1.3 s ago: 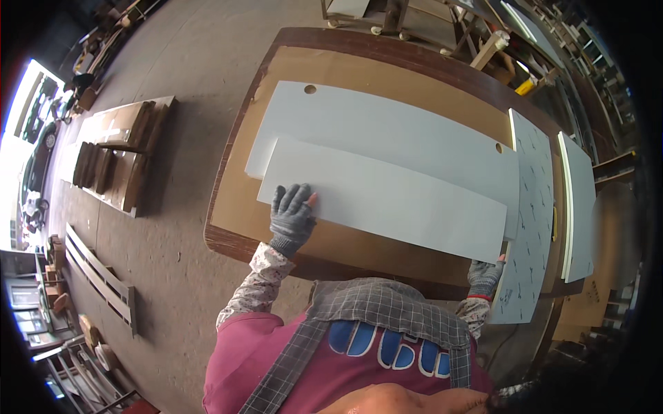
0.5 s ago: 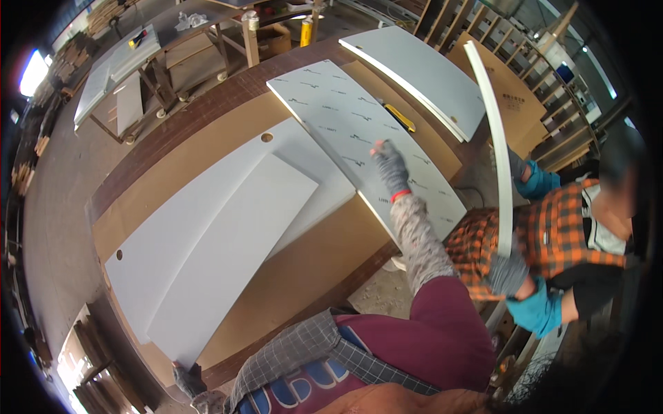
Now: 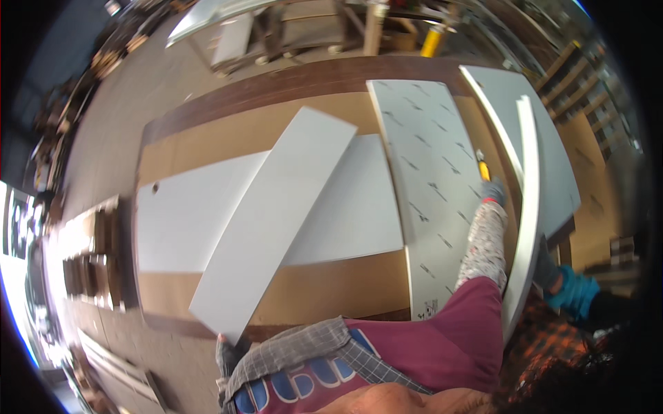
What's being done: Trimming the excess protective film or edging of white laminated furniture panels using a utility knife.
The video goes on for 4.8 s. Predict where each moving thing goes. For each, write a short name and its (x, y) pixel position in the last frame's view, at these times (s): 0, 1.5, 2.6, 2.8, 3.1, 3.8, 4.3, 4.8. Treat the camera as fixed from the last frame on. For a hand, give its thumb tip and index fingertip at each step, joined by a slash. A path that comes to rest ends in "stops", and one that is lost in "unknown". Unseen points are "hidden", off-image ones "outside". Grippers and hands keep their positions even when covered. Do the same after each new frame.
narrow white laminated panel: (271, 212) (219, 218) (217, 229) (218, 230) (215, 229) (223, 223) (224, 220) (210, 229)
yellow and black utility knife: (484, 170) (281, 349) (266, 336) (277, 324) (286, 312) (286, 305) (314, 284) (303, 344)
left hand: (219, 335)/(228, 328) (256, 284)/(265, 287) (257, 295)/(272, 294) (255, 297)/(269, 294) (254, 292)/(266, 295) (257, 286)/(268, 288) (257, 286)/(268, 287) (253, 330)/(256, 326)
right hand: (485, 179)/(494, 180) (291, 347)/(303, 335) (276, 333)/(283, 319) (288, 321)/(296, 308) (297, 308)/(304, 296) (297, 303)/(305, 289) (320, 280)/(331, 268) (330, 328)/(320, 306)

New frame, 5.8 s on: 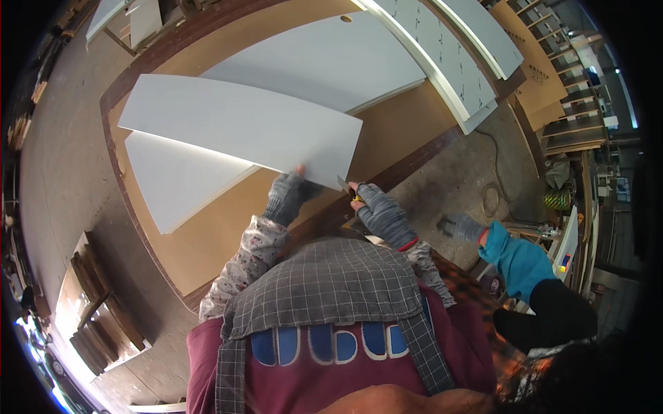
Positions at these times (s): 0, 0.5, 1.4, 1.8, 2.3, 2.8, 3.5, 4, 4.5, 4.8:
yellow and black utility knife: (357, 199) (355, 200) (356, 182) (356, 182) (354, 175) (356, 177) (358, 143) (356, 135) (352, 150) (354, 112)
left hand: (298, 164)/(308, 168) (308, 165)/(316, 166) (311, 163)/(316, 165) (309, 160)/(317, 166) (311, 160)/(315, 162) (311, 161)/(314, 163) (309, 162)/(311, 165) (307, 155)/(310, 159) (291, 91)/(284, 75) (296, 92)/(293, 82)
right hand: (357, 202)/(356, 187) (352, 202)/(351, 184) (354, 186)/(356, 170) (354, 186)/(354, 170) (352, 178)/(353, 162) (354, 181)/(355, 164) (357, 147)/(357, 135) (355, 141)/(355, 129) (354, 152)/(352, 141) (356, 117)/(355, 107)

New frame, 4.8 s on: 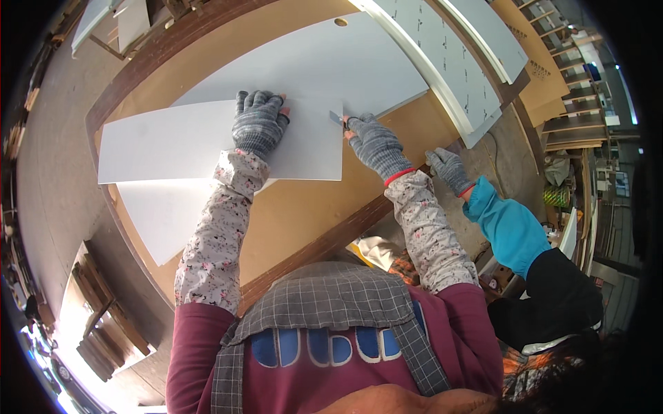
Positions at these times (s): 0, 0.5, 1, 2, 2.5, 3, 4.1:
narrow white laminated panel: (220, 140) (220, 143) (221, 147) (221, 150) (221, 151) (220, 156) (222, 158)
yellow and black utility knife: (349, 128) (348, 142) (350, 157) (349, 140) (347, 164) (348, 162) (347, 169)
right hand: (351, 134)/(349, 122) (350, 148)/(347, 133) (352, 162)/(350, 147) (350, 151)/(349, 137) (350, 169)/(348, 152) stops

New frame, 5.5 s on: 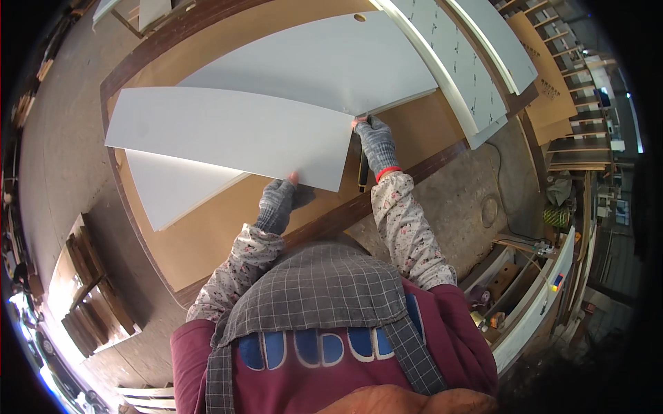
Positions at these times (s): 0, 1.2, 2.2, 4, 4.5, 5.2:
yellow and black utility knife: (364, 160) (369, 164) (371, 163) (348, 188) (348, 167) (348, 164)
left hand: (292, 172)/(302, 179) (284, 193)/(288, 199) (289, 191)/(296, 202) (315, 170)/(313, 184) (312, 167)/(317, 168) (307, 176)/(310, 176)
right hand: (354, 121)/(353, 123) (355, 136)/(353, 136) (359, 138)/(355, 135) (347, 194)/(347, 176) (347, 173)/(348, 157) (349, 170)/(349, 154)

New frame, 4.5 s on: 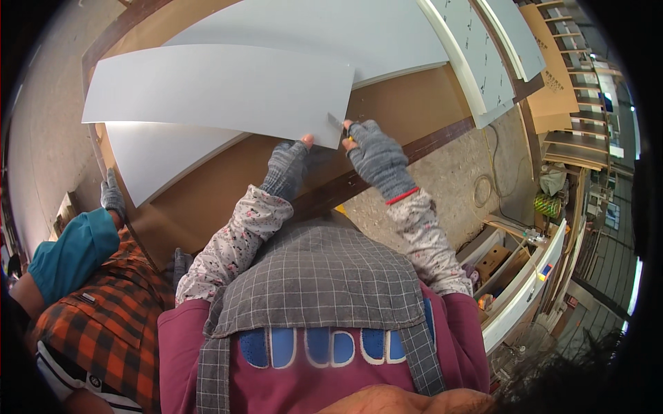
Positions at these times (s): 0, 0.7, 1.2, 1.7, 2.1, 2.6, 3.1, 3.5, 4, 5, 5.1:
narrow white laminated panel: (221, 88) (221, 89) (221, 91) (221, 92) (221, 94) (221, 94) (221, 95) (220, 95) (220, 94) (216, 102) (216, 103)
yellow and black utility knife: (349, 136) (350, 133) (351, 121) (349, 135) (348, 138) (350, 134) (354, 110) (356, 103) (350, 130) (353, 152) (354, 153)
left hand: (310, 135)/(315, 136) (303, 144)/(305, 144) (301, 146)/(303, 151) (303, 149)/(304, 147) (306, 145)/(309, 149) (300, 151)/(303, 146) (300, 154)/(305, 150) (301, 154)/(308, 154) (302, 152)/(311, 153) (284, 172)/(290, 173) (283, 170)/(291, 171)
right hand: (348, 143)/(350, 125) (350, 140)/(351, 122) (350, 131)/(351, 113) (350, 141)/(352, 122) (350, 142)/(352, 124) (349, 142)/(350, 125) (353, 116)/(354, 100) (357, 108)/(359, 94) (351, 140)/(351, 123) (341, 126)/(341, 123) (342, 126)/(342, 123)

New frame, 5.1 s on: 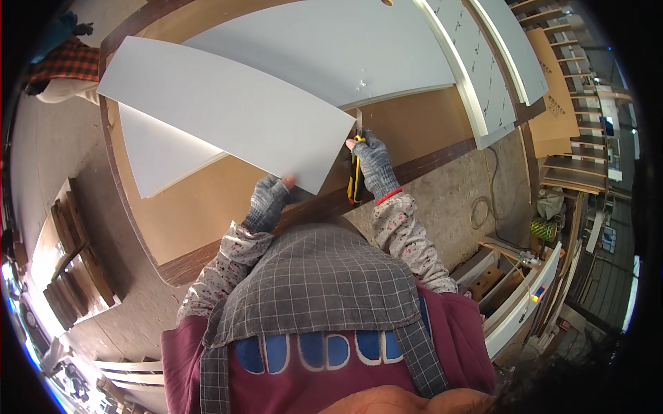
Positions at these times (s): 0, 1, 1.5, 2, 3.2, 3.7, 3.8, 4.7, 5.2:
narrow white laminated panel: (228, 107) (227, 108) (226, 87) (225, 85) (213, 87) (216, 63) (216, 61) hidden hidden
yellow and black utility knife: (357, 166) (370, 171) (346, 169) (344, 169) (372, 123) (385, 64) (373, 58) (352, 29) (352, 29)
left hand: (288, 178)/(296, 180) (287, 184)/(289, 187) (295, 141)/(311, 147) (266, 154)/(258, 135) (276, 115)/(264, 77) (276, 56)/(259, 34) (274, 48)/(254, 28) unknown
right hand: (348, 139)/(348, 137) (358, 146)/(360, 139) (345, 174)/(343, 155) (344, 172)/(341, 155) (359, 114)/(374, 96) (386, 68)/(381, 52) (375, 62)/(368, 47) (331, 6)/(325, 9) (331, 7)/(326, 8)

